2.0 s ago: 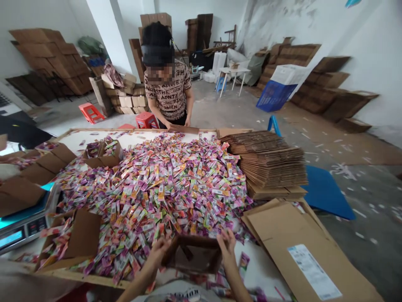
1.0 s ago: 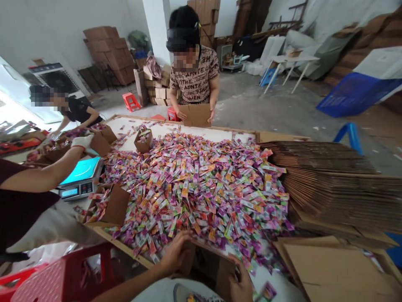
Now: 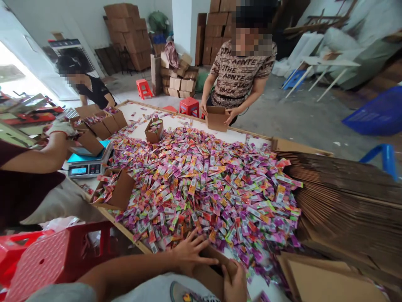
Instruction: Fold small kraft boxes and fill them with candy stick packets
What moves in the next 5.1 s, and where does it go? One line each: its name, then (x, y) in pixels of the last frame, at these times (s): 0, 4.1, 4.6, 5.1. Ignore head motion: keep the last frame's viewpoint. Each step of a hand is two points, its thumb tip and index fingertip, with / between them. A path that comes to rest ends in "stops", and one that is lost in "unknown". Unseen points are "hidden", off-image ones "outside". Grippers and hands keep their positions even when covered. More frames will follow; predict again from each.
small kraft cardboard box: (210, 270) (164, 216) (147, 218) (145, 221)
left hand: (207, 285)/(219, 260) (147, 216)/(158, 215) (130, 224)/(140, 219) (129, 228)/(139, 223)

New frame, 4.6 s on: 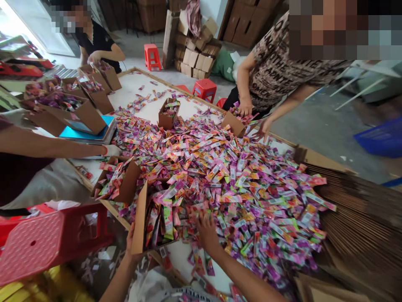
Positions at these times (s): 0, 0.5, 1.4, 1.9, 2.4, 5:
small kraft cardboard box: (156, 218) (153, 220) (161, 209) (151, 210) (138, 211) (138, 211)
left hand: (137, 223)/(148, 219) (135, 227)/(146, 221) (147, 210)/(157, 211) unknown
right hand: (197, 230)/(192, 212) (189, 184)/(184, 180) (168, 214)/(166, 209) (188, 188)/(194, 176) (148, 202)/(147, 202) outside

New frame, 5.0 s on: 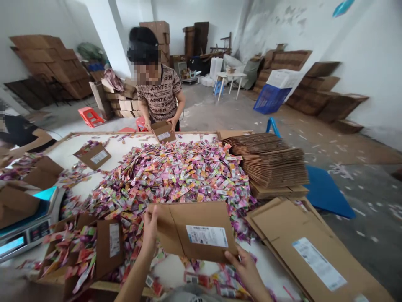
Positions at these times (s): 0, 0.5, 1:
small kraft cardboard box: (193, 231) (191, 251) (188, 258)
right hand: (226, 248)/(222, 244) (222, 241)/(210, 226) unknown

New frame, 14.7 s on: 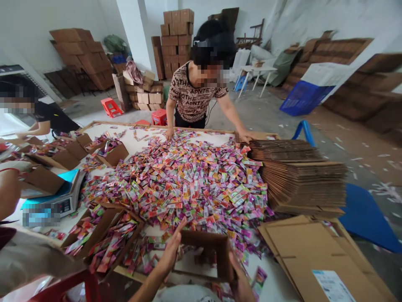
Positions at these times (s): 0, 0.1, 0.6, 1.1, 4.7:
small kraft cardboard box: (202, 256) (200, 263) (202, 269) (203, 261) (164, 210)
left hand: (181, 236)/(187, 226) (182, 237)/(187, 224) (179, 275)/(186, 252) (191, 249)/(189, 233) (150, 220)/(155, 221)
right hand: (229, 255)/(221, 247) (214, 268)/(218, 249) (225, 283)/(222, 268) (217, 254)/(222, 248) (215, 242)/(216, 217)

